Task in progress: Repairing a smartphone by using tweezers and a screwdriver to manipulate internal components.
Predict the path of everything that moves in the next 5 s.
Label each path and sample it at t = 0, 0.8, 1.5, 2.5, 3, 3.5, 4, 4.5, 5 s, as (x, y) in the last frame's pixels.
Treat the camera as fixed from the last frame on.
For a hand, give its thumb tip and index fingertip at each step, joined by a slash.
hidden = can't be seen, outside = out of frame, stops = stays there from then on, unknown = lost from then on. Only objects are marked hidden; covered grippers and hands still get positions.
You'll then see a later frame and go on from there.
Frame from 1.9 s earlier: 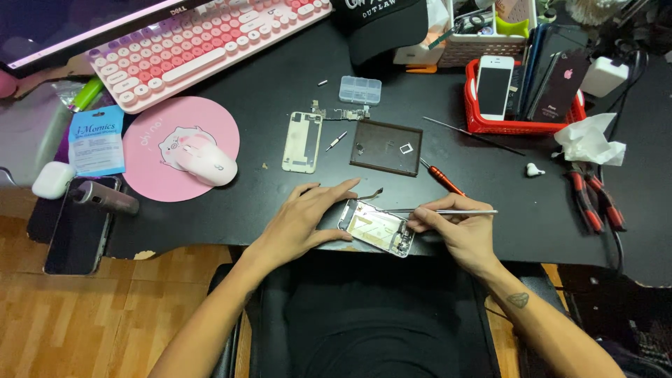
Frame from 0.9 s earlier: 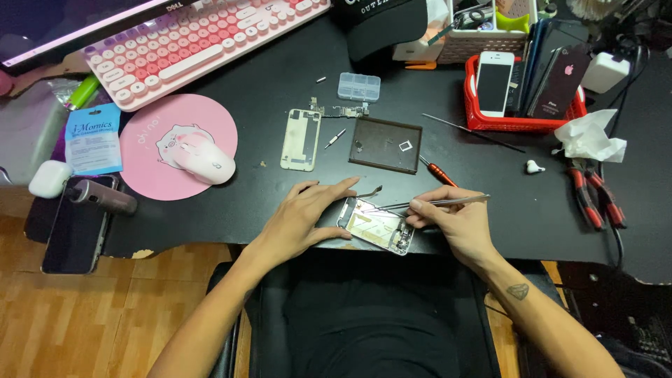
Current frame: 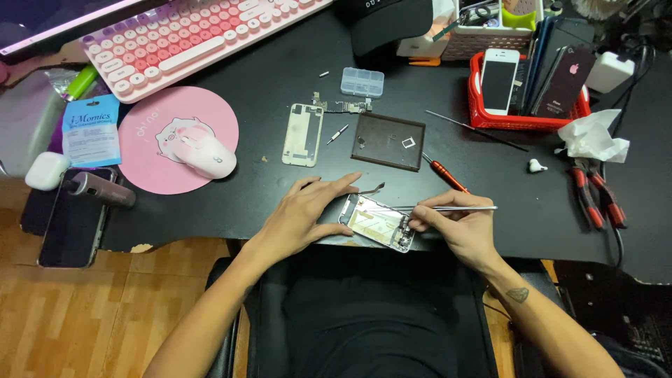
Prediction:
silver metal tweezers: (438, 208) (436, 210) (435, 224) (437, 215) (434, 215) (432, 212) (430, 220) (409, 264) (411, 264)
left hand: (354, 236)/(358, 173) (353, 235)/(357, 172) (352, 236)/(356, 174) (353, 236)/(348, 196) (353, 237)/(349, 195) (354, 237)/(347, 194) (354, 236)/(347, 192) (357, 216)/(359, 204) (360, 216)/(362, 211)
right hand: (412, 209)/(416, 205) (411, 211)/(414, 206) (411, 216)/(415, 220) (412, 211)/(417, 208) (410, 213)/(413, 209) (405, 208)/(409, 207) (404, 214)/(411, 217) (397, 263)/(399, 253) (397, 262)/(400, 253)

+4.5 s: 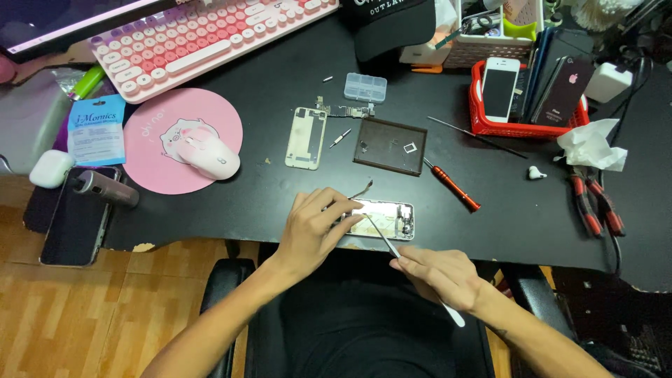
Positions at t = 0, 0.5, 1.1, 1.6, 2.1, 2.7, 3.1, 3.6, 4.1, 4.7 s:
silver metal tweezers: (410, 267) (412, 267) (432, 240) (426, 229) (421, 231) (423, 229) (423, 224) (424, 225) (424, 224) (427, 220)
left hand: (359, 218)/(361, 207) (362, 219)/(364, 214) (359, 225)/(357, 222) (348, 223)/(357, 212) (351, 228)/(357, 217) (354, 228)/(359, 216) (355, 227)/(359, 214) (358, 228)/(362, 212) (357, 228)/(363, 212) (355, 229)/(360, 217)
right hand: (397, 265)/(400, 256) (398, 265)/(401, 256) (412, 235)/(413, 233) (404, 223)/(409, 222) (400, 227)/(404, 226) (399, 223)/(402, 219) (403, 218)/(407, 213) stops

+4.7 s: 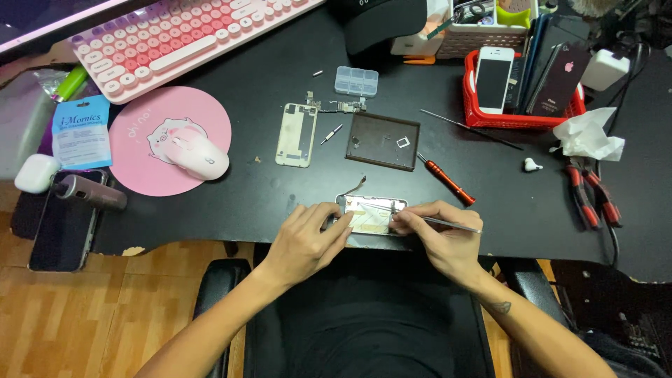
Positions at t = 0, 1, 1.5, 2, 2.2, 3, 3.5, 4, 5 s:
silver metal tweezers: (420, 217) (425, 234) (426, 241) (424, 244) (424, 244) (425, 243) (426, 249) (427, 234) (424, 238)
left hand: (347, 228)/(352, 216) (374, 261)/(338, 212) (367, 260)/(343, 208) (367, 256)/(344, 210) (367, 256)/(345, 209) (367, 255)/(343, 210) (366, 255)/(342, 210) (368, 258)/(340, 206) (361, 252)/(347, 195)
right hand: (398, 212)/(400, 211) (398, 232)/(401, 221) (401, 235)/(403, 236) (397, 235)/(402, 237) (399, 235)/(403, 237) (402, 235)/(406, 237) (399, 239)/(403, 242) (397, 231)/(400, 236) (390, 238)/(392, 242)

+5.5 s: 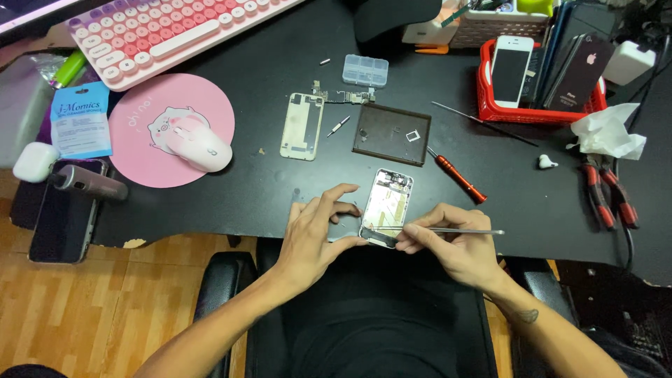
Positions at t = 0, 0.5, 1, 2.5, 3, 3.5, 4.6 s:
silver metal tweezers: (437, 229) (436, 229) (437, 227) (459, 220) (467, 210) (470, 174) (517, 179)
left hand: (366, 247)/(354, 190) (361, 244)/(356, 213) (367, 237)/(367, 224) (368, 235)/(363, 227) (366, 237)/(363, 220) (360, 236)/(356, 211) (357, 236)/(336, 204)
right hand: (404, 229)/(405, 232) (404, 228)/(405, 230) (406, 225)/(407, 227) (428, 217)/(431, 217) (435, 205)/(440, 197) (468, 180)/(462, 178) (490, 164)/(498, 158)

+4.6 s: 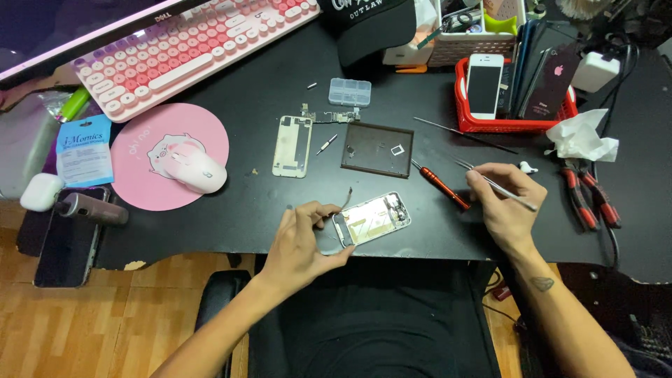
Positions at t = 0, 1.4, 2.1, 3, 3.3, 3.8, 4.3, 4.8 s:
opened smartphone chassis: (372, 219) (374, 235) stops
silver metal tweezers: (496, 186) (466, 180) (453, 173) (446, 175) (446, 176) (457, 229) (415, 242) (411, 237)
left hand: (347, 248)/(324, 217) (348, 259)/(333, 187) (349, 258)/(331, 184) (349, 259)/(331, 183) (352, 267)/(332, 183) (346, 230)/(338, 192) (353, 241)/(335, 206) (354, 259)/(330, 207)
right hand: (470, 173)/(476, 167) (442, 171)/(449, 168) (426, 164)/(435, 162) (422, 165)/(433, 160) (423, 165)/(434, 161) (413, 217)/(424, 211) (396, 240)/(402, 236) (390, 236)/(397, 231)

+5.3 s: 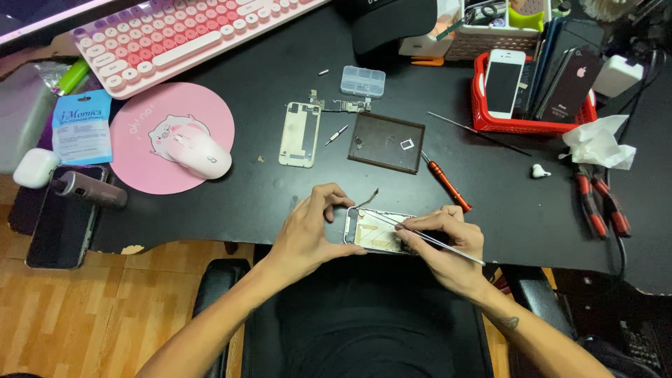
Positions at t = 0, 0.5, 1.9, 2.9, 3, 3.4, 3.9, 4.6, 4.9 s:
silver metal tweezers: (421, 236) (422, 238) (409, 252) (410, 251) (412, 250) (417, 247) (422, 238) (423, 242) (425, 237)
left hand: (362, 255)/(340, 201) (361, 253)/(340, 200) (361, 253)/(354, 209) (362, 254)/(354, 209) (362, 254)/(354, 209) (361, 254)/(353, 210) (349, 221)/(352, 209) (358, 217)/(342, 199) (358, 219)/(340, 200)
right hand: (398, 231)/(407, 228) (399, 233)/(407, 229) (402, 253)/(394, 251) (400, 252)/(395, 251) (400, 251)/(396, 250) (403, 248)/(399, 246) (408, 243)/(409, 236) (407, 248)/(409, 240) (411, 243)/(410, 233)

